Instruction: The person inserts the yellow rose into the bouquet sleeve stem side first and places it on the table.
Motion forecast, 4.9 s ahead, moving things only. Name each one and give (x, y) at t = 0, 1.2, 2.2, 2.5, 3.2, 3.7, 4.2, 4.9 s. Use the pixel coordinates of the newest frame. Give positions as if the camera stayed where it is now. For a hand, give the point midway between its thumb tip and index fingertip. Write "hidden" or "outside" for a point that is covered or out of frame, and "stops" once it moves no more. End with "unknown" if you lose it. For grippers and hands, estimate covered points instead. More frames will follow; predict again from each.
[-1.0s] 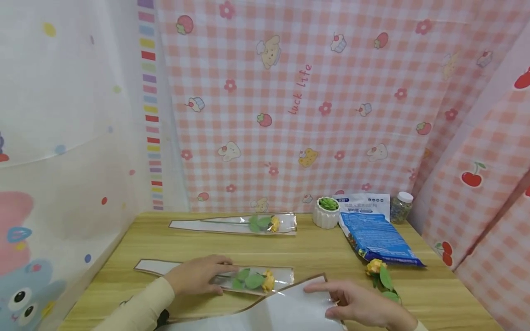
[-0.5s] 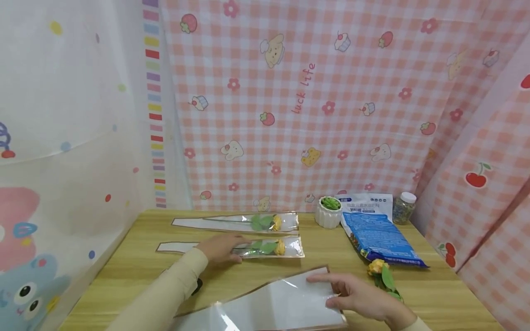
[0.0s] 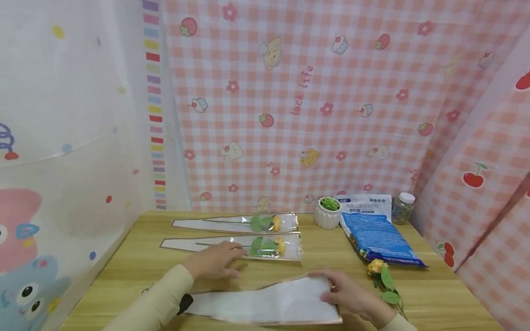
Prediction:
clear bouquet sleeve with white backing: (265, 304) (234, 293) (233, 294) (231, 292) (205, 293) (198, 290) (195, 290) (220, 307)
left hand: (245, 260) (264, 282) (265, 279) (279, 290) (281, 302) (258, 300) (245, 306) (275, 275)
right hand: (311, 280) (291, 269) (287, 288) (283, 287) (278, 292) (280, 295) (278, 297) (278, 286)

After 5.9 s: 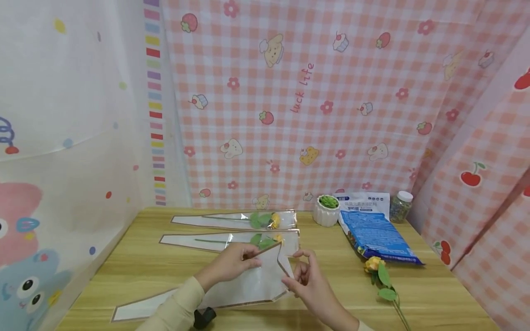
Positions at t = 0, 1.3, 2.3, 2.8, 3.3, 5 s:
clear bouquet sleeve with white backing: (224, 291) (226, 281) (223, 280) (215, 288) (214, 288) (208, 286)
yellow rose with leafy stem: (386, 287) (386, 287) (386, 287) (386, 287) (386, 287) (403, 270)
left hand: (261, 259) (284, 294) (276, 276) (269, 280) (269, 280) (264, 284)
right hand: (285, 262) (277, 273) (280, 275) (312, 267) unknown

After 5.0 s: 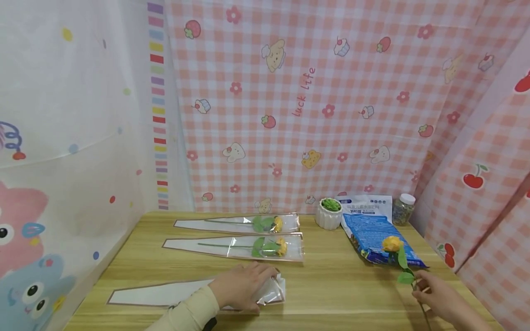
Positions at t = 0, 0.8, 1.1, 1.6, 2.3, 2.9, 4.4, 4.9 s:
yellow rose with leafy stem: (407, 273) (423, 255) (430, 250) (430, 243) (403, 240) (387, 238) (357, 238) (347, 236)
right hand: (403, 281) (413, 255) (417, 248) (412, 243) (388, 238) (372, 235) (345, 238) (336, 235)

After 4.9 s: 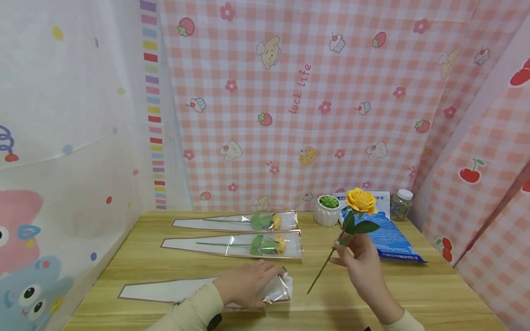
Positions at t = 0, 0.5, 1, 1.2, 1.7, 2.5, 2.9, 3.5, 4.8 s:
yellow rose with leafy stem: (344, 233) (336, 232) (332, 231) (331, 231) (330, 231) (328, 242) (326, 243) (321, 251) (311, 255)
left hand: (275, 286) (279, 286) (280, 287) (281, 286) (282, 287) (282, 284) (282, 283) (282, 279) (274, 264)
right hand: (333, 231) (325, 231) (320, 231) (319, 230) (318, 232) (310, 239) (312, 240) (304, 246) (301, 257)

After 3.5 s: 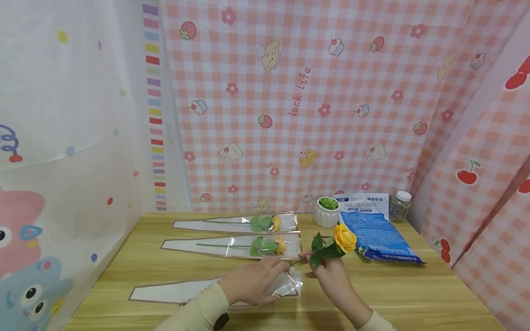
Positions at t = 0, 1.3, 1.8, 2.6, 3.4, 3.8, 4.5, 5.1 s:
clear bouquet sleeve with white backing: (227, 289) (222, 285) (222, 283) (224, 281) (221, 278) (223, 279) (226, 284) (226, 284)
yellow rose with leafy stem: (321, 252) (311, 256) (314, 256) (318, 258) (313, 259) (310, 260) (307, 258) (296, 260)
left hand: (282, 280) (274, 265) (274, 262) (277, 259) (273, 259) (275, 261) (277, 266) (277, 267)
right hand: (304, 247) (301, 258) (303, 262) (311, 267) (344, 250) (339, 251) (335, 246) (325, 248)

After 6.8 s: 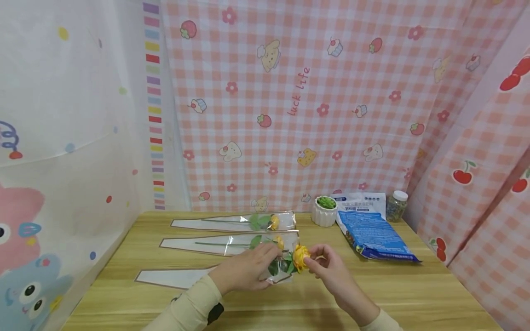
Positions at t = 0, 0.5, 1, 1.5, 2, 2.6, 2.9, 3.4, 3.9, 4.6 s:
clear bouquet sleeve with white backing: (227, 276) (227, 273) (227, 272) (227, 270) (229, 269) (231, 269) (231, 269) (237, 267) (237, 269) (242, 273)
yellow rose with leafy stem: (277, 263) (274, 265) (270, 266) (267, 266) (264, 267) (259, 269) (257, 268) (256, 263) (251, 268) (255, 272)
left hand: (276, 265) (276, 264) (276, 263) (276, 261) (278, 262) (283, 263) (281, 263) (257, 259) (257, 257) (241, 265)
right hand: (303, 252) (297, 256) (291, 258) (285, 260) (279, 260) (273, 260) (275, 259) (283, 254) (281, 249) (298, 260)

